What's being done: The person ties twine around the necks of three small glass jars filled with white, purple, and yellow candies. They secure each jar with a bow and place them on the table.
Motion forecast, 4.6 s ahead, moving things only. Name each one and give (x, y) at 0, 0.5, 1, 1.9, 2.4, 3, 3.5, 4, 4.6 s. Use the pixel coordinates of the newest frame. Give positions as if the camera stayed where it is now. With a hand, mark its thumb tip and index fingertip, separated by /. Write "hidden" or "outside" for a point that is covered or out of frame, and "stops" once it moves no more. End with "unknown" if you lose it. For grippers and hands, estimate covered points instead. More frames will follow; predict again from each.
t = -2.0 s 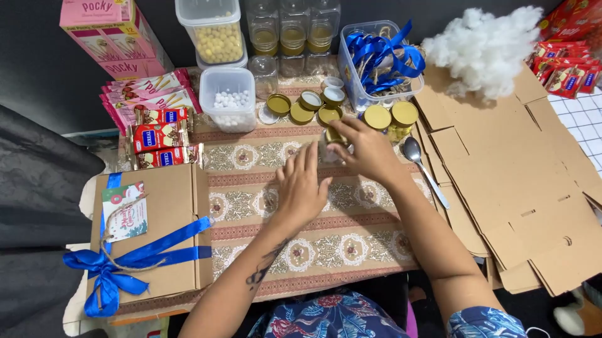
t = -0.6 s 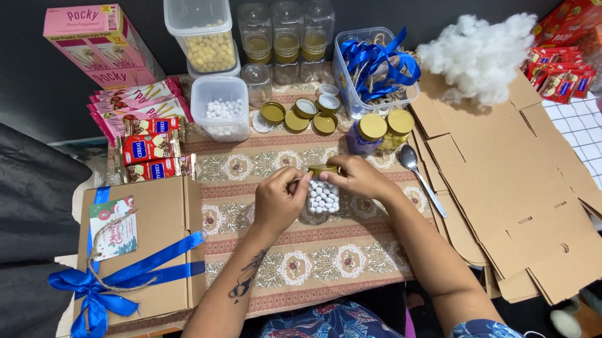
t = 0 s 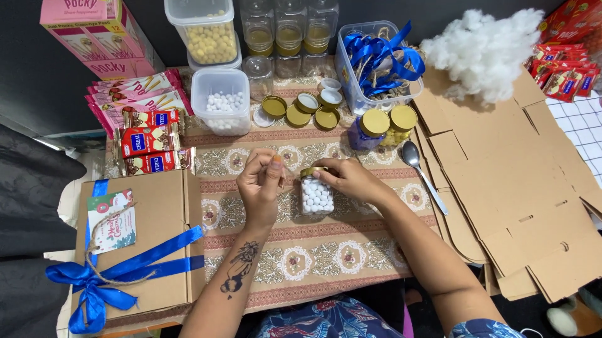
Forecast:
piece of brown twine: (292, 176) (288, 177) (331, 173) (329, 157) (322, 162) (312, 139) (317, 154) (320, 161) (315, 176)
left hand: (280, 158)/(283, 182) (271, 159)/(275, 169) (277, 157)/(277, 146) (315, 135)/(323, 131) (329, 153)/(331, 153) (314, 143)/(323, 151) (300, 148)/(314, 134) (303, 154)/(313, 140) (244, 190)/(255, 172)
right hand: (316, 174)/(311, 169) (330, 172)/(324, 162) (356, 152)/(346, 150) (329, 131)/(329, 123) (314, 135)/(315, 134) (323, 139)/(320, 128) (334, 133)/(323, 134) (332, 147)/(317, 140) (354, 167)/(353, 162)

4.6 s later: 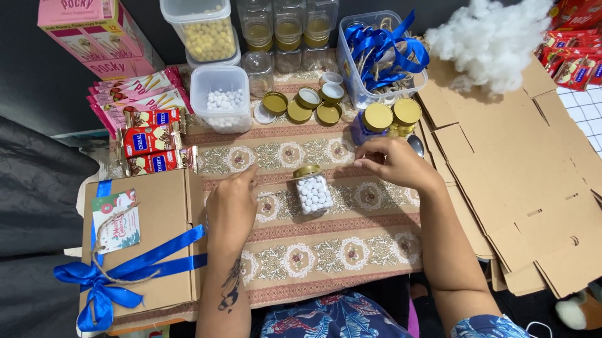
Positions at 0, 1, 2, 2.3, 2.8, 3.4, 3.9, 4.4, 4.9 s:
gold-lidded jar of white candies: (312, 190) (317, 197) (316, 197) (317, 197) (313, 203) (320, 209) (317, 206) (321, 208) (324, 198)
left hand: (244, 189)/(255, 170) (298, 190)/(294, 197) (301, 170)/(308, 180) (305, 171)/(311, 181) (308, 177)/(314, 176) (319, 193)/(317, 190) (310, 180)/(313, 186) (307, 177)/(315, 182) (317, 182)/(314, 179)
right hand: (355, 163)/(354, 158) (325, 181)/(325, 182) (325, 181)/(319, 178) (324, 175)/(324, 177) (315, 183)/(312, 182) (314, 184)/(312, 184) (316, 175)/(312, 175) (319, 180)/(321, 179) (324, 180)/(328, 180)

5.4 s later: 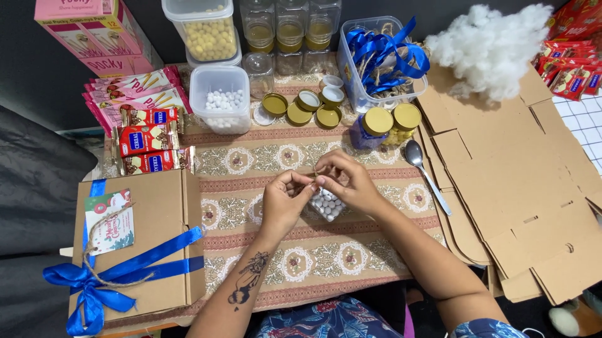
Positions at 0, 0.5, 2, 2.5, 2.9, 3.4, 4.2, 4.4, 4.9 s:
gold-lidded jar of white candies: (326, 201) (320, 204) (317, 200) (319, 202) (315, 200) (315, 199) (319, 192) stops
left hand: (313, 189)/(310, 181) (309, 195)/(309, 194) (302, 193)/(302, 186) (307, 188)/(309, 184) (293, 195)/(298, 176) (290, 193)/(297, 185) (305, 192)/(299, 190) (300, 189)/(299, 190) (307, 189)/(305, 196)
right hand: (317, 179)/(316, 170) (314, 174)/(311, 177) (318, 196)/(320, 179) (315, 195)/(313, 174) (321, 179)/(319, 173) (325, 180)/(320, 173) (330, 170)/(330, 167) (334, 159)/(333, 160) (327, 163)/(326, 163)

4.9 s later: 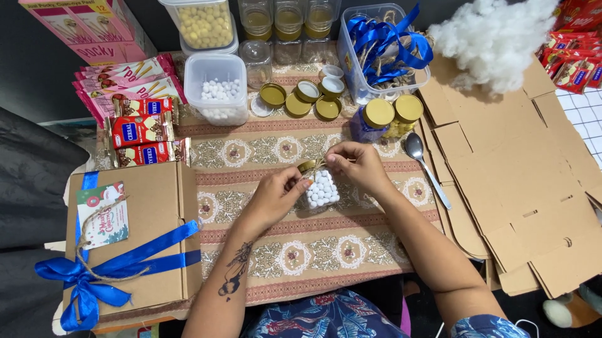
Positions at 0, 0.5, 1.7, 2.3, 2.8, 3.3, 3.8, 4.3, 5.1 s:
gold-lidded jar of white candies: (320, 185) (329, 185) (324, 183) (321, 181) (321, 180) (320, 180) (310, 178) (272, 164) (265, 162)
gold-lidded jar of purple candies: (373, 121) (373, 121) (373, 121) (373, 121) (373, 121) (373, 121) (373, 121) (373, 121) (336, 151)
piece of brown twine: (317, 166) (323, 167) (316, 165) (317, 162) (318, 162) (316, 163) (312, 158) (271, 144) (268, 143)
left hand: (307, 182)/(304, 190) (309, 188)/(304, 199) (299, 168)/(292, 148) (303, 175)/(283, 137) (304, 177)/(289, 138) (283, 164)/(280, 147) (320, 203)/(300, 146) (277, 189)/(254, 130) (324, 184)/(326, 173)
right hand: (327, 157)/(326, 156) (333, 153)/(333, 155) (326, 158)/(324, 129) (331, 157)/(331, 123) (333, 156)/(333, 122) (347, 142)/(348, 138) (324, 188)/(326, 188) (312, 179)/(306, 174) (348, 140)/(349, 134)

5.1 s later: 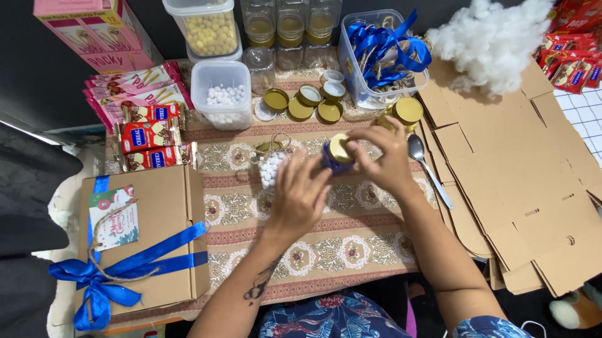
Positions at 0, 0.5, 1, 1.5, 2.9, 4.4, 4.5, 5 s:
gold-lidded jar of purple candies: (339, 154) (338, 157) (337, 157) (338, 157) (334, 167) stops
piece of brown twine: hidden (404, 65) (398, 56) (419, 11) (353, 154) (337, 164) (334, 163) (322, 152)
left hand: (327, 186)/(329, 175) (332, 194)/(338, 181) (332, 197)/(339, 183) (332, 195)/(338, 182) (307, 174)/(306, 166) (305, 174)/(312, 172) (306, 170)/(313, 168) (298, 165)/(311, 154)
right hand: (350, 143)/(351, 137) (433, 63)/(418, 58) (406, 35)/(405, 42) outside (388, 147)/(382, 139) (349, 174)/(346, 162) (347, 164)/(347, 161) (339, 150)/(341, 147)

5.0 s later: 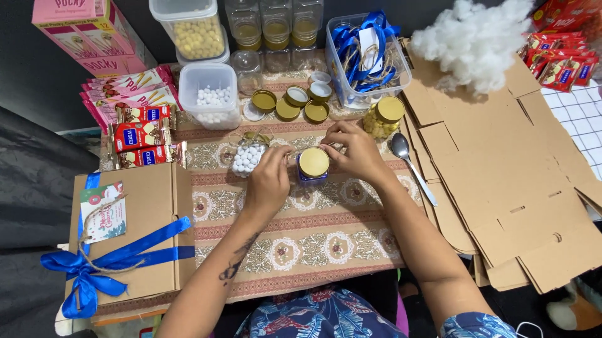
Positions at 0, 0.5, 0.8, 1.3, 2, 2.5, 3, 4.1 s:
gold-lidded jar of purple candies: (313, 167) (311, 164) (301, 172) (301, 163) (302, 162) (313, 164) (307, 185) (303, 190)
piece of brown twine: (306, 150) (298, 154) (308, 151) (324, 146) (349, 138) (296, 156) (287, 171) (330, 165)
left hand: (281, 162)/(294, 152) (285, 173)/(295, 160) (283, 174)/(295, 163) (280, 175)/(291, 160) (277, 181)/(287, 162) (270, 177)/(290, 159) (277, 160)/(282, 157) (263, 160)/(256, 157)
right hand: (322, 148)/(324, 145) (334, 150)/(321, 149) (318, 180)/(315, 147) (319, 178)/(312, 150) (309, 179)/(316, 153) (324, 162)/(329, 159) (313, 174)/(321, 181) (368, 152)/(364, 145)

